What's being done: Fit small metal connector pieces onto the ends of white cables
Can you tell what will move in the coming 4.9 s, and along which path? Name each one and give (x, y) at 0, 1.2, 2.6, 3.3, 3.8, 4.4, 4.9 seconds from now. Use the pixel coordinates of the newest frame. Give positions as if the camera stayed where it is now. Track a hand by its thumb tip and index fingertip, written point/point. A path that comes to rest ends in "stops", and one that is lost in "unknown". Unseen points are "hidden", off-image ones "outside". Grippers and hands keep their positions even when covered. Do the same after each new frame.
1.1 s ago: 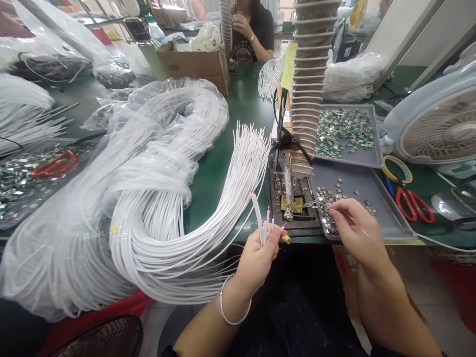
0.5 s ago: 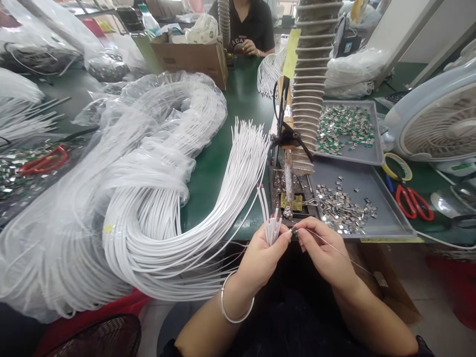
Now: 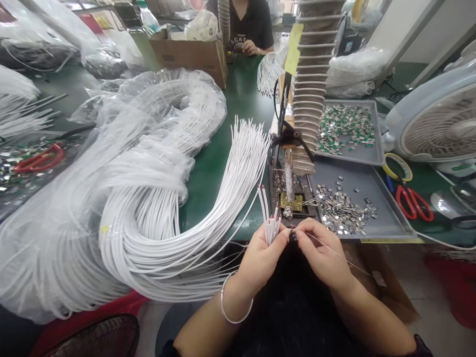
handful of white cables: (270, 228) (267, 226) (268, 218) stops
thin solder wire: (335, 252) (320, 237) (309, 225) stops
small metal connector: (293, 235) (295, 225) (294, 215) stops
left hand: (288, 229)/(285, 238) (286, 227)/(286, 229) (289, 218)/(289, 222) (287, 218)/(287, 221) (288, 218)/(288, 220) (287, 219)/(287, 221) (287, 220)/(287, 224)
right hand: (298, 230)/(297, 239) (315, 235)/(312, 232) (311, 228)/(304, 225) (307, 229)/(302, 226) (307, 228)/(301, 224) (309, 230)/(301, 227) (309, 231)/(302, 228)

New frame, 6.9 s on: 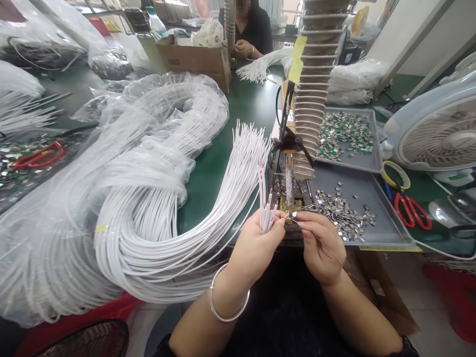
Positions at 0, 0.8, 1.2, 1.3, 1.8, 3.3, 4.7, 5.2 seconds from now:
handful of white cables: (266, 217) (265, 215) (268, 221) (269, 223) (262, 239) (269, 235) (271, 239) (267, 234)
thin solder wire: (303, 227) (302, 226) (305, 232) (305, 234) (310, 246) (334, 246) (323, 253) (314, 236)
small metal connector: (293, 215) (293, 214) (292, 220) (292, 222) (292, 238) hidden hidden hidden
left hand: (286, 219)/(285, 221) (286, 217)/(286, 221) (284, 225)/(285, 227) (285, 227)/(285, 231) (279, 236)/(287, 247) (290, 234)/(290, 237) (289, 239)/(287, 242) (284, 232)/(284, 234)
right hand: (304, 229)/(296, 226) (303, 229)/(296, 223) (307, 235)/(297, 230) (307, 237)/(297, 232) (314, 251)/(300, 243) (301, 232)/(297, 234) (297, 234)/(294, 240) (315, 241)/(314, 226)

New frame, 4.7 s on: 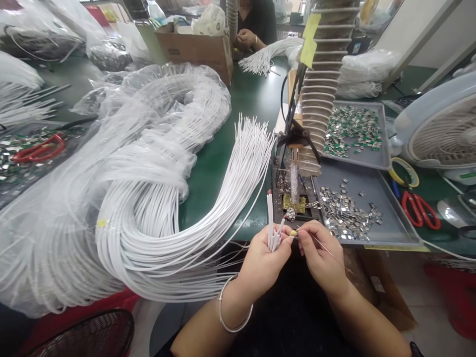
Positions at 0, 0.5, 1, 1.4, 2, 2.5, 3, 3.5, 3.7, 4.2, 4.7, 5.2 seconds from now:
handful of white cables: (274, 236) (270, 231) (271, 224) (271, 220) (270, 219) (271, 221) (271, 220) (273, 222) (274, 221) (273, 215) stops
thin solder wire: (327, 251) (318, 234) (309, 229) (308, 227) (308, 226) (313, 228) (331, 239) (331, 241) (331, 240) (327, 235) (323, 230) (322, 230)
small metal connector: (297, 234) (296, 227) (298, 220) (298, 216) (298, 214) (298, 218) (297, 218) (297, 220) (297, 219) (297, 215) stops
left hand: (292, 236)/(290, 239) (287, 229)/(287, 231) (290, 222)/(289, 223) (290, 219)/(289, 219) (292, 218)/(290, 218) (292, 221)/(289, 222) (294, 221)/(289, 228) (298, 225)/(288, 231) (296, 225)/(288, 230) (293, 220)/(287, 225) (292, 217)/(289, 220) (293, 217)/(289, 221)
right hand: (300, 231)/(297, 238) (319, 239)/(318, 224) (311, 234)/(303, 230) (310, 231)/(302, 227) (310, 229)/(301, 225) (315, 235)/(307, 224) (313, 230)/(306, 226) (313, 231)/(305, 228) (312, 231)/(305, 228) (312, 228)/(303, 225) (310, 224)/(303, 221) (310, 226)/(303, 221)

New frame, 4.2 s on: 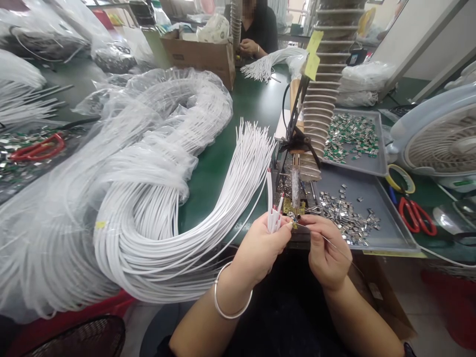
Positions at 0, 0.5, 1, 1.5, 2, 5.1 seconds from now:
thin solder wire: (327, 240) (323, 235) (322, 234) (309, 229) (309, 235) hidden

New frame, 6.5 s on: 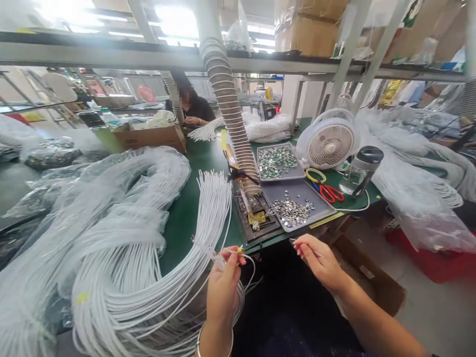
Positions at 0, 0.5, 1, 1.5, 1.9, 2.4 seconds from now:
handful of white cables: (218, 260) (228, 249) (231, 251) (233, 251) (235, 250) (241, 248)
thin solder wire: (305, 248) hidden hidden hidden hidden (302, 223)
left hand: (239, 250)/(238, 250) (244, 239)/(245, 242) (243, 240)/(247, 244) (245, 239)/(246, 243) (247, 239)/(249, 245) (256, 236)/(255, 242)
right hand: (301, 244)/(293, 247) (293, 199)/(288, 201) (287, 196)/(284, 197) (286, 196)/(283, 200) (287, 202)/(287, 206) (288, 220)/(284, 221)

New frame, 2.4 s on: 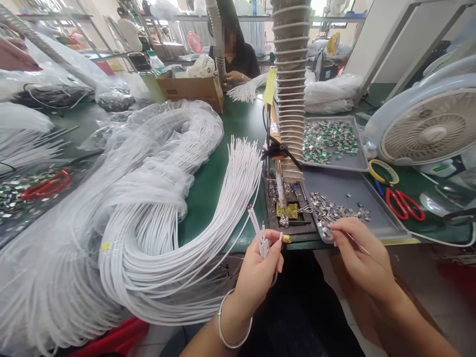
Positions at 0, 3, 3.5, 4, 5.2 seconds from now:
handful of white cables: (263, 244) hidden hidden (268, 242) (266, 235)
thin solder wire: (358, 245) hidden hidden (320, 244) (315, 243)
small metal connector: (329, 229) hidden hidden (300, 239) (291, 232)

